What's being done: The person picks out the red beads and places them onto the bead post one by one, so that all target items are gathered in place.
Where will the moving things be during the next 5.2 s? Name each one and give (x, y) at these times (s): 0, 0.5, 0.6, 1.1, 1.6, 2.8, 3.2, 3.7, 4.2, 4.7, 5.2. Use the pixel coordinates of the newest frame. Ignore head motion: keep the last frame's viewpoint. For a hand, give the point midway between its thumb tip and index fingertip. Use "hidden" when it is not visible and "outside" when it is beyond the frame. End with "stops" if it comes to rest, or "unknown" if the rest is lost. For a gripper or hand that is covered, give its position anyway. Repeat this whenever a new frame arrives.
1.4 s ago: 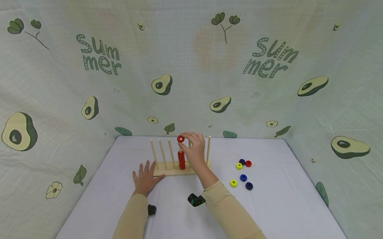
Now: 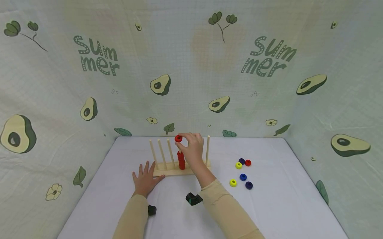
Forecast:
red bead: (178, 139) (178, 139) (178, 139) (178, 139) (179, 151) stops
right hand: (176, 140) (176, 139) (176, 140) (176, 140) (177, 141) (229, 142) (246, 149) (253, 157) (252, 159) (251, 162) (250, 163)

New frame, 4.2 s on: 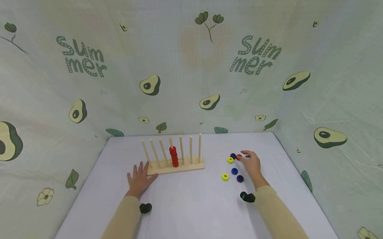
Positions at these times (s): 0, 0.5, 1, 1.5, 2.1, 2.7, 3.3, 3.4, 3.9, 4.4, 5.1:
red bead: (239, 157) (239, 157) (239, 157) (239, 157) (240, 156) (236, 152) (226, 149) (224, 149) (213, 148) (203, 144) (188, 139)
right hand: (242, 155) (242, 158) (241, 159) (241, 159) (242, 157) (239, 152) (228, 150) (225, 149) (213, 149) (202, 146) (187, 140)

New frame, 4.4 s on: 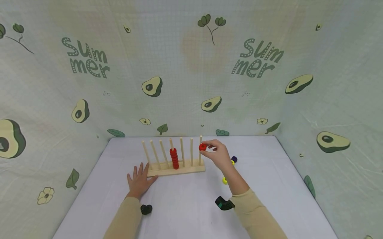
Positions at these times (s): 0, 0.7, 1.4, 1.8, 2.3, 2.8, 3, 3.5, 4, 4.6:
red bead: (203, 147) (188, 141) (178, 139) (174, 138) (172, 138) stops
right hand: (202, 148) (187, 142) (176, 140) (172, 139) (171, 139) stops

